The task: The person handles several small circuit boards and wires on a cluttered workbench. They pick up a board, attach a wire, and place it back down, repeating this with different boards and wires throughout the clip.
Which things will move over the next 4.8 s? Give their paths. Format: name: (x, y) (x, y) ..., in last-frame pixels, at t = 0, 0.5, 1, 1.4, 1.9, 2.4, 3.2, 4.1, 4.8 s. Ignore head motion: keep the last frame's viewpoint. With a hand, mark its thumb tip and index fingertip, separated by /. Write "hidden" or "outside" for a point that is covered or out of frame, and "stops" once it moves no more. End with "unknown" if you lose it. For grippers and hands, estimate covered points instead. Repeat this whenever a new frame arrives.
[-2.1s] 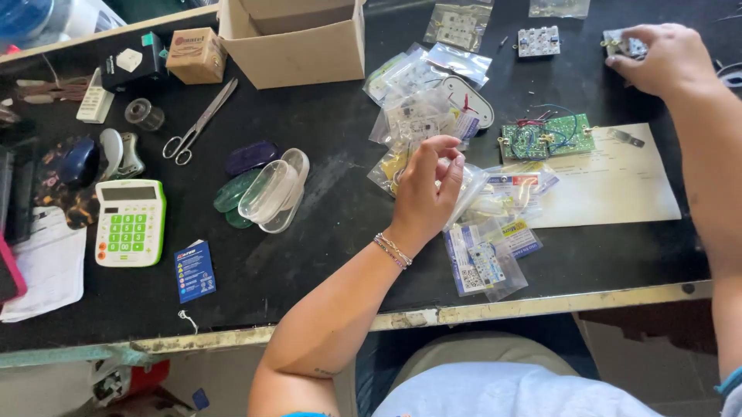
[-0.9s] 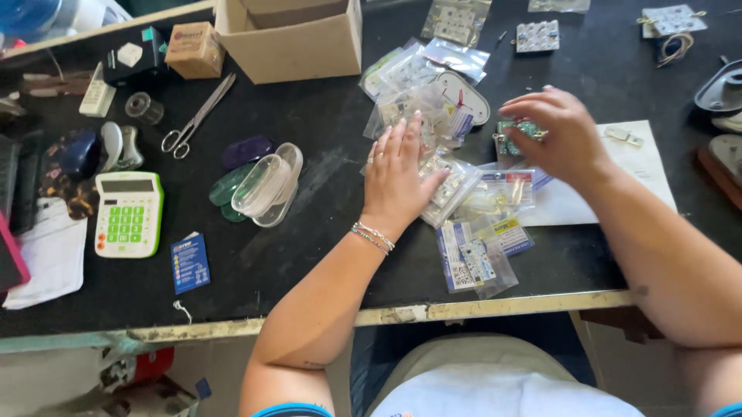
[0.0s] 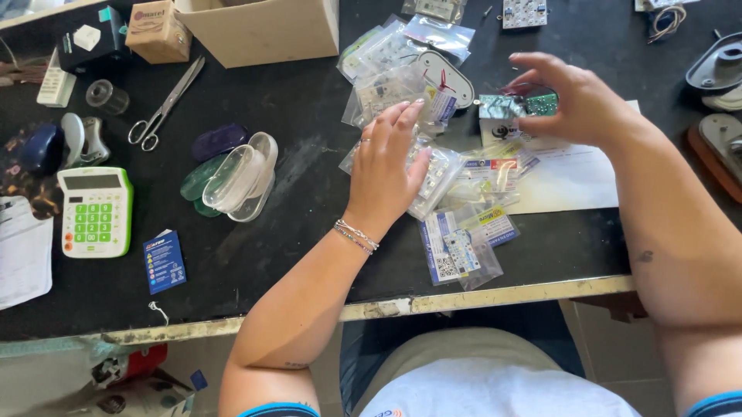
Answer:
green and pinkish circuit board with blue wires: (503, 109) (509, 89) (491, 102) (494, 99) (455, 131) (485, 110) (444, 123) (426, 112) (451, 143)
left hand: (427, 150)/(420, 107) (429, 152)/(423, 109) (438, 159)/(441, 119) (459, 162)/(439, 109) (446, 145)/(437, 128) (448, 145)/(430, 152) (415, 125)/(417, 129) (395, 115)/(400, 121) (472, 172)/(464, 154)
right hand: (524, 128)/(513, 58) (543, 86)/(522, 54) (500, 120)/(489, 108) (514, 101)/(524, 82) (468, 157)/(468, 114) (499, 115)/(495, 108) (479, 152)/(462, 148) (469, 166)/(468, 174) (468, 165)/(478, 195)

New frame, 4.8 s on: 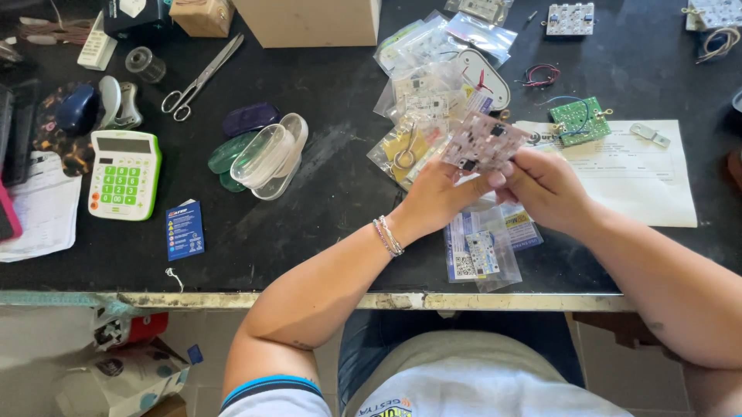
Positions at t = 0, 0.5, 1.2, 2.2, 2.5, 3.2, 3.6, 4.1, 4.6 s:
green and pinkish circuit board with blue wires: (485, 144) (430, 101) (431, 102) (485, 195) (475, 188) (475, 204) (476, 193) (481, 188) (482, 194)
left hand: (502, 175)/(493, 157) (446, 121)/(455, 100) (443, 126)/(455, 99) (476, 169)/(506, 165) (484, 166)/(497, 150) (490, 172)/(487, 164) (490, 160)/(488, 136) (490, 167)/(489, 141) (482, 169)/(481, 171)
right hand: (497, 168)/(503, 200) (509, 154)/(519, 180) (509, 164)/(527, 187) (532, 126)/(524, 132) (537, 134)/(524, 141) (504, 151)/(499, 149) (507, 153)/(495, 154) (497, 158)/(503, 145) (499, 167)/(492, 140)

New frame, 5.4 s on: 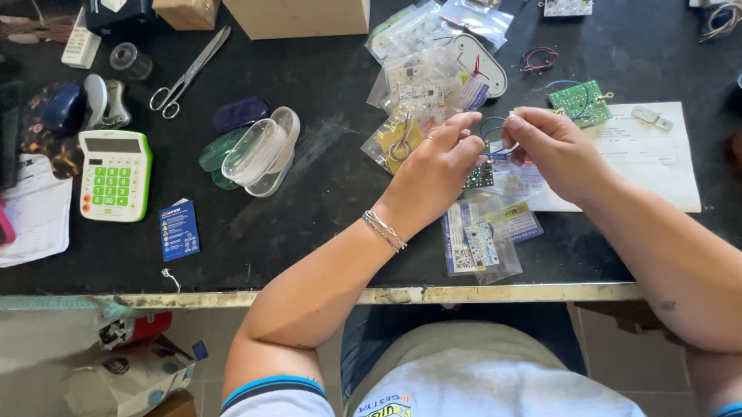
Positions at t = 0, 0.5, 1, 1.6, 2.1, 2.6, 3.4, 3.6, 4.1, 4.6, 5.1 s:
green and pinkish circuit board with blue wires: (477, 174) (485, 144) (477, 182) (465, 168) (466, 189) (463, 183) (486, 191) (496, 195) (476, 150) (485, 134) (495, 127)
left hand: (484, 150)/(479, 147) (502, 164)/(494, 167) (491, 164)/(488, 166) (469, 131)/(468, 142) (486, 145)/(478, 141) (480, 146)/(487, 144) (488, 159)/(487, 152) (494, 166)/(495, 163) (463, 121)/(468, 121) (472, 143)/(471, 141) (484, 145)/(463, 122)
right hand: (512, 117)/(504, 139) (523, 118)/(501, 141) (511, 135)/(503, 156) (495, 147)/(485, 156) (484, 176)/(479, 176) (488, 160)/(476, 162) (498, 140)/(496, 142) (502, 141)/(498, 146) (493, 162)/(483, 137) (507, 137)/(497, 119) (486, 148)/(496, 115)

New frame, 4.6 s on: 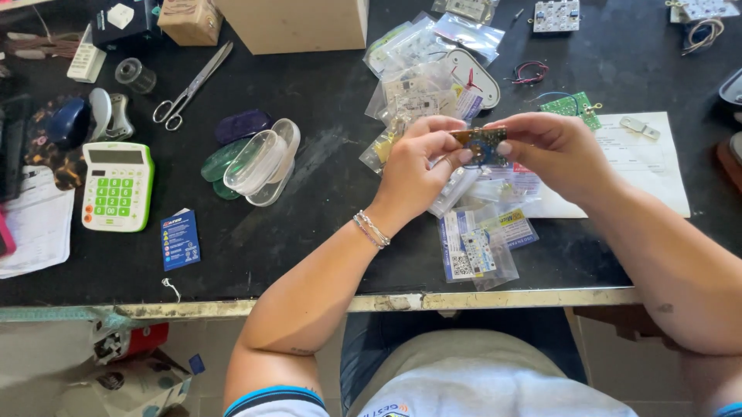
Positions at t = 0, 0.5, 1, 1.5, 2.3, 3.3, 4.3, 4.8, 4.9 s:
green and pinkish circuit board with blue wires: (479, 146) (490, 138) (495, 140) (494, 146) (515, 203) (555, 12) (555, 23) stops
left hand: (466, 154)/(465, 152) (478, 156)/(458, 134) (487, 160)/(454, 118) (476, 158)/(450, 120) (489, 191)/(492, 176) (490, 193)/(506, 188) (482, 176)/(494, 170) (471, 161)/(478, 154) (473, 161)/(479, 153)
right hand: (500, 149)/(490, 131) (480, 159)/(489, 127) (486, 152)/(494, 132) (522, 135)/(501, 126) (526, 183)/(513, 182) outside/(593, 0) outside/(623, 4) (574, 151)/(564, 74) (571, 145)/(562, 76)

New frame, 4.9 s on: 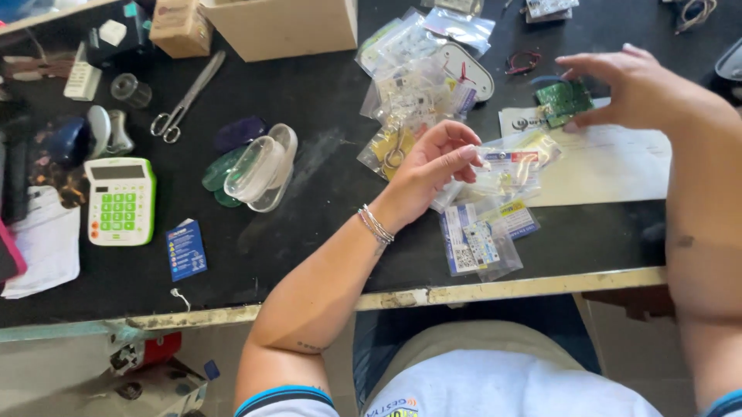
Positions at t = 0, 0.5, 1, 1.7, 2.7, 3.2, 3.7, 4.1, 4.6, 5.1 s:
green and white circuit board with blue wires: (565, 102) (538, 73) (491, 139) (529, 117) (499, 155) (484, 174) (487, 185) (479, 197) (478, 187) (476, 201)
left hand: (472, 153)/(477, 144) (485, 171)/(472, 146) (489, 181)/(500, 149) (457, 145)/(466, 132) (489, 185)/(473, 148) (492, 184)/(478, 185) (495, 186)/(456, 189) (496, 203)/(460, 205) (484, 189)/(489, 186) (495, 192)/(500, 200)
right hand: (570, 129)/(556, 59) (552, 75)/(557, 75) (506, 144)/(522, 129) (511, 134)/(520, 111) (481, 162)/(469, 153) (529, 129)/(509, 146) (569, 76)/(545, 85) (507, 194)/(482, 164) (514, 142)/(519, 132) (503, 164)/(501, 153)

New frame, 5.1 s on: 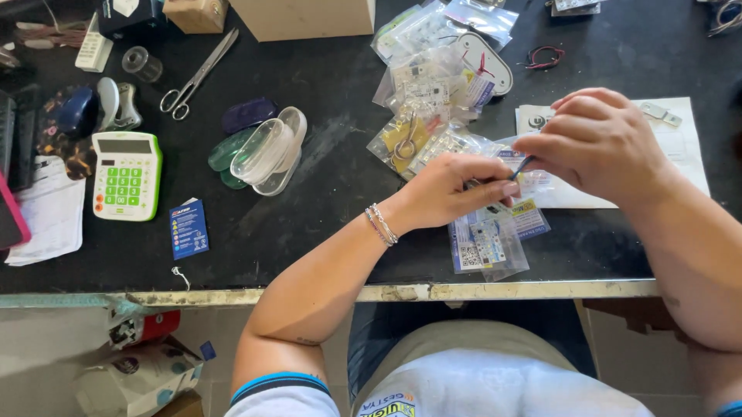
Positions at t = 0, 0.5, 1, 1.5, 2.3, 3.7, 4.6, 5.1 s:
green and white circuit board with blue wires: (493, 197) hidden hidden hidden hidden (476, 145) (483, 153) (502, 166)
left hand: (511, 189)/(515, 198) (508, 170)/(506, 162) (505, 169)/(509, 165) (502, 165)/(511, 163) (483, 155)/(480, 144) (489, 157)/(495, 119) (482, 160)/(503, 125) (496, 155)/(514, 133)
right hand: (521, 161)/(519, 149) (506, 147)/(508, 161) (526, 134)/(506, 131) (521, 151)/(497, 129) (526, 137)/(510, 122) (529, 143)/(502, 140) (524, 139)/(509, 138) (528, 135)/(507, 147)

